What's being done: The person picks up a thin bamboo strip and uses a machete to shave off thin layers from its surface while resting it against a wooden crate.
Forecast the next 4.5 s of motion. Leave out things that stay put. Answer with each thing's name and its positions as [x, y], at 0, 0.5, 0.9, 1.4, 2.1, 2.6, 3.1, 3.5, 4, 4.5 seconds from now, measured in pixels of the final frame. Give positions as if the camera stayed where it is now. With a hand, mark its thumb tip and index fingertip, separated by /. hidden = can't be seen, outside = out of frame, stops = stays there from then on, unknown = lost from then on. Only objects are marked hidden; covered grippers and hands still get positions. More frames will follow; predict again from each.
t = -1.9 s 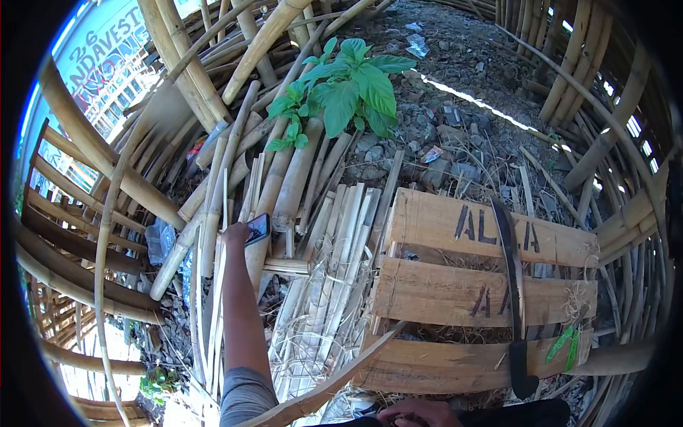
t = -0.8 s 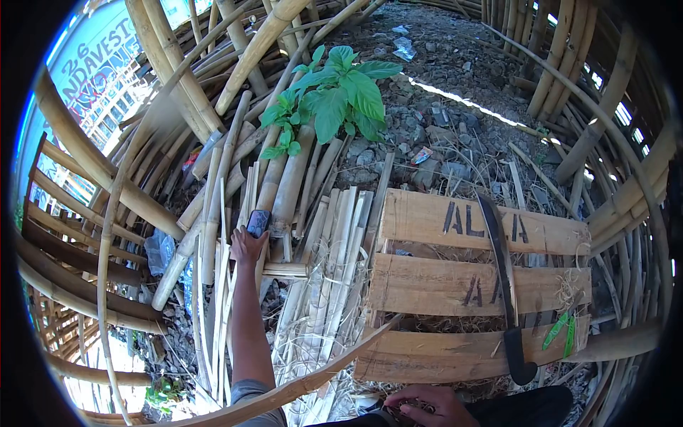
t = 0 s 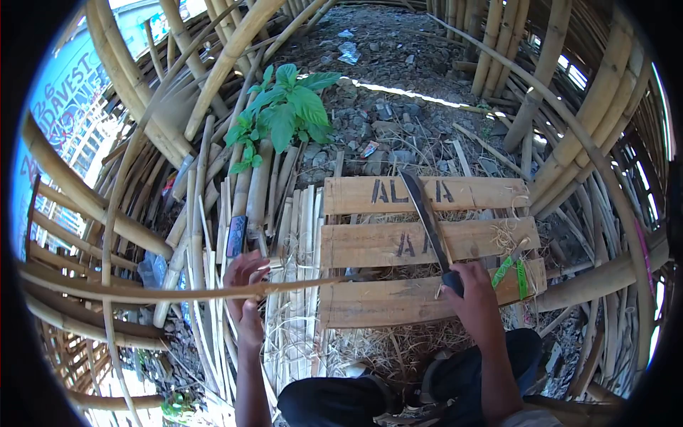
thin bamboo strip: [203, 294] [198, 103] [201, 122] [273, 127] [397, 92] [362, 72] [329, 39] [335, 13] hidden hidden
black-handled machete: [438, 243] [445, 237] [488, 242] [498, 294] [471, 328] [458, 319] [425, 244] [424, 242] [455, 271] [420, 290]
left hand: [252, 298]/[241, 255] [339, 265]/[342, 243] [346, 261]/[344, 240] [386, 273]/[384, 252] [406, 270]/[409, 245] [394, 263]/[393, 243] [386, 271]/[387, 255] [399, 271]/[393, 226] [530, 83]/[518, 109] [523, 86]/[488, 143]
right hand: [446, 290]/[455, 271] [458, 281]/[463, 277] [509, 307]/[504, 304] [514, 362]/[511, 354] [470, 398]/[469, 381] [460, 390]/[460, 379] [431, 297]/[448, 280] [433, 298]/[445, 292] [465, 387]/[460, 377] [432, 389]/[435, 377]

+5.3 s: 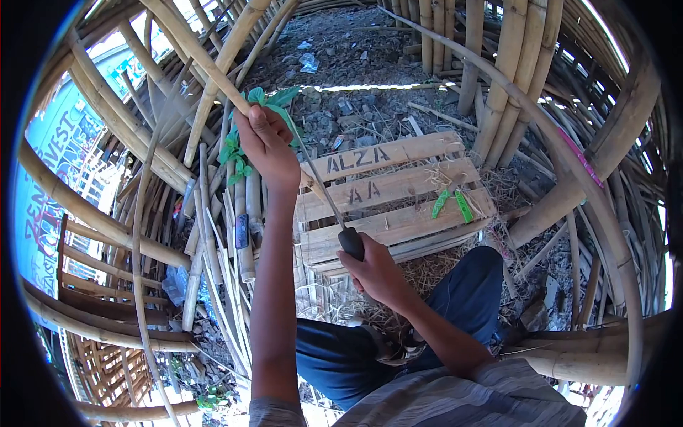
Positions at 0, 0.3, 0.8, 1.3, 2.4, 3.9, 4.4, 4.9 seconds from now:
thin bamboo strip: [241, 104] [235, 109] [236, 109] [234, 114] [228, 117] [257, 109] [245, 112] [239, 116]
black-handled machete: [335, 210] [331, 213] [334, 213] [328, 219] [350, 235] [340, 216] [343, 212] [335, 212]
left hand: [251, 105]/[267, 116] [247, 109]/[263, 122] [247, 112]/[265, 125] [243, 115]/[261, 127] [239, 119]/[259, 126] [270, 113]/[284, 126] [255, 113]/[271, 126] [246, 118]/[266, 129]
right hand: [339, 254]/[348, 253] [337, 257]/[345, 255] [339, 258]/[350, 255] [337, 261]/[348, 256] [357, 271]/[364, 268] [344, 258]/[352, 253] [346, 260]/[355, 257] [338, 258]/[348, 256]

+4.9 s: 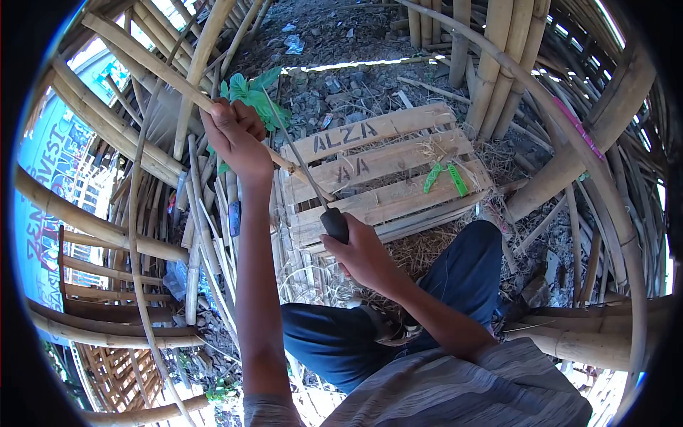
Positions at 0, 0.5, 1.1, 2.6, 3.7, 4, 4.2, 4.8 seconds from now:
thin bamboo strip: [206, 104] [208, 103] [204, 104] [197, 101] [243, 77] [258, 59] [256, 57] [245, 59]
black-handled machete: [318, 192] [314, 190] [315, 199] [311, 199] [329, 196] [338, 176] [340, 189] [335, 185]
left hand: [212, 104]/[235, 113] [216, 104]/[238, 115] [211, 106]/[233, 121] [211, 108]/[230, 121] [251, 82]/[269, 94] [265, 65]/[280, 81] [265, 62]/[280, 77] [254, 63]/[271, 77]
right hand: [323, 240]/[335, 237] [320, 241]/[335, 236] [325, 245]/[338, 240] [317, 243]/[332, 238] [331, 234]/[340, 234] [336, 221]/[345, 222] [346, 228]/[356, 230] [338, 227]/[347, 229]

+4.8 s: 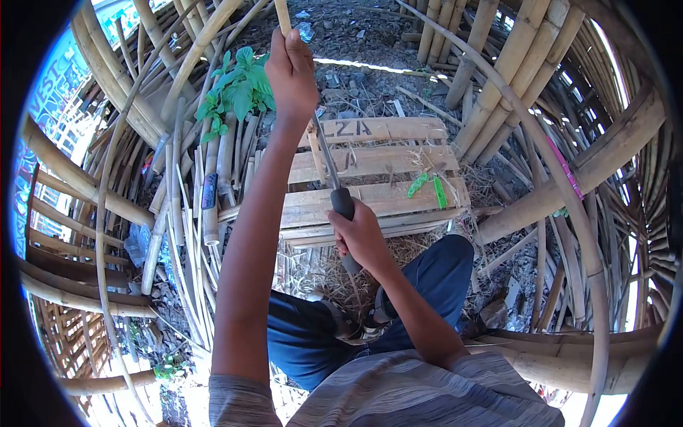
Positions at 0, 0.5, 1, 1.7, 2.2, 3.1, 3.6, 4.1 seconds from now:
thin bamboo strip: [285, 23] [275, 27] [262, 32] [252, 38] [243, 38] [267, 32] [268, 31] [260, 33]
black-handled machete: [332, 171] [330, 165] [328, 162] [321, 172] [316, 169] [324, 159] [321, 159] [319, 163]
left hand: [294, 29]/[303, 48] [282, 34]/[293, 52] [271, 37]/[282, 55] [262, 39]/[275, 57] [251, 42]/[266, 60] [274, 38]/[288, 54] [272, 39]/[284, 59] [266, 41]/[282, 56]
right hand: [328, 213]/[335, 217] [326, 210]/[332, 213] [322, 210]/[328, 213] [320, 217]/[327, 219] [316, 218]/[321, 219] [322, 208]/[332, 210] [322, 210]/[331, 210] [318, 213]/[328, 217]

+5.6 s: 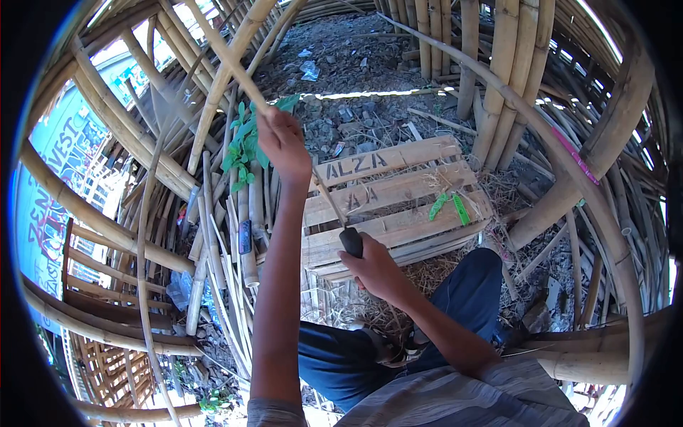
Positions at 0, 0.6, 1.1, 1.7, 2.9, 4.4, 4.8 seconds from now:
thin bamboo strip: [259, 101] [258, 101] [257, 103] [260, 102] [257, 104] [284, 93] [304, 89]
black-handled machete: [337, 211] [338, 205] [336, 202] [340, 204] [332, 203] [354, 198] [364, 198]
left hand: [268, 107]/[283, 120] [265, 105]/[283, 115] [265, 106]/[282, 117] [268, 105]/[284, 116] [265, 108]/[282, 125] [291, 98]/[306, 114] [310, 95]/[323, 114]
right hand: [341, 251]/[351, 246] [342, 253]/[355, 249] [341, 251]/[351, 246] [345, 250]/[353, 248] [335, 243]/[346, 235] [356, 241]/[361, 242] [366, 239]/[371, 242]

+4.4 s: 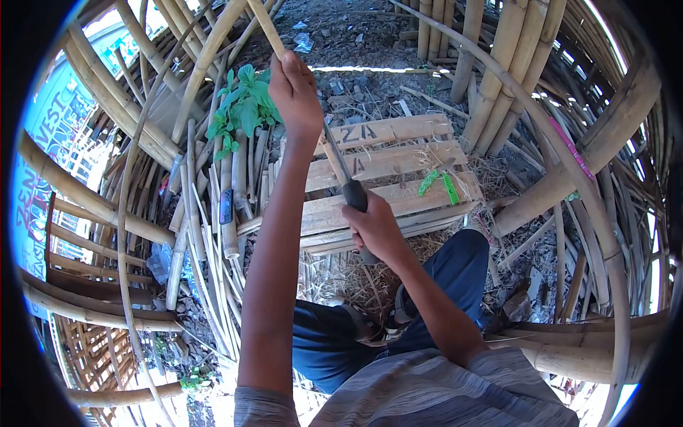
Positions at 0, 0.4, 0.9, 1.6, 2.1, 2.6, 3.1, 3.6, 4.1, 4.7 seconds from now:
thin bamboo strip: [279, 48] [300, 44] [306, 42] [303, 50] [287, 54] [272, 55] [284, 56] [293, 17] [304, 44] [315, 49]
black-handled machete: [343, 164] [354, 165] [363, 156] [357, 180] [350, 174] [376, 166] [356, 182] [364, 174] stops
left hand: [285, 53]/[299, 71] [306, 50]/[318, 72] [312, 46]/[324, 69] [307, 58]/[322, 80] [294, 58]/[308, 76] [277, 60]/[295, 79] [291, 60]/[305, 80] [301, 28]/[312, 55] [310, 49]/[322, 71] [320, 56]/[334, 76]
right hand: [342, 209]/[348, 211] [353, 208]/[358, 212] [360, 207]/[366, 212] [355, 223]/[362, 227] [352, 230]/[358, 214] [369, 223]/[373, 212] [359, 238]/[365, 225] [368, 229]/[372, 217] [365, 230]/[371, 217] [367, 226]/[373, 228]

